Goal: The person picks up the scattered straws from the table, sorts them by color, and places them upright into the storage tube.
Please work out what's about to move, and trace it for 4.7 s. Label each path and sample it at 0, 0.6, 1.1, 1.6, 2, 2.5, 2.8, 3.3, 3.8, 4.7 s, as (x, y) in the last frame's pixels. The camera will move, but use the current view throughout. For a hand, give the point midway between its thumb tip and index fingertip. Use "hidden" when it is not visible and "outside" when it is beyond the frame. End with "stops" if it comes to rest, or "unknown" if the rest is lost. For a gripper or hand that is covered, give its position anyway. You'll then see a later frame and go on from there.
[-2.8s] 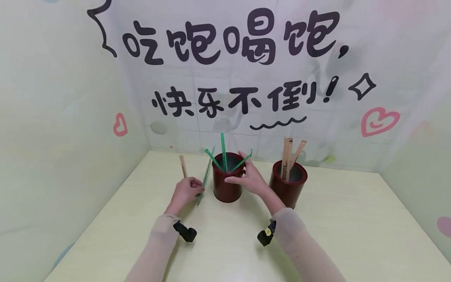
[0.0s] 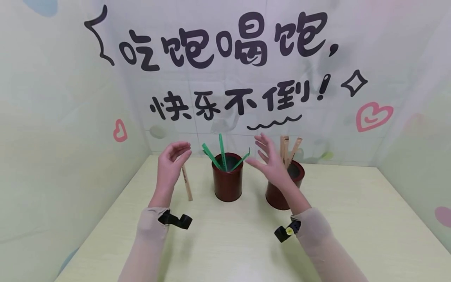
brown paper-wrapped straw: (186, 179) (186, 179) (186, 179) (186, 179) (185, 178) (184, 176) (186, 176) (182, 151) (198, 114) (299, 125)
left hand: (182, 147) (173, 155) (173, 164) (178, 178) (182, 187) (179, 188) (180, 187) (174, 166) (189, 143) (280, 152)
right hand: (248, 145) (295, 140) (294, 159) (288, 165) stops

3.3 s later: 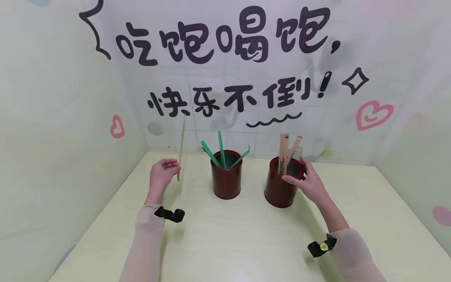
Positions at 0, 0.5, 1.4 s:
brown paper-wrapped straw: (181, 149) (196, 112) (297, 124)
left hand: (172, 164) (188, 140) (280, 151)

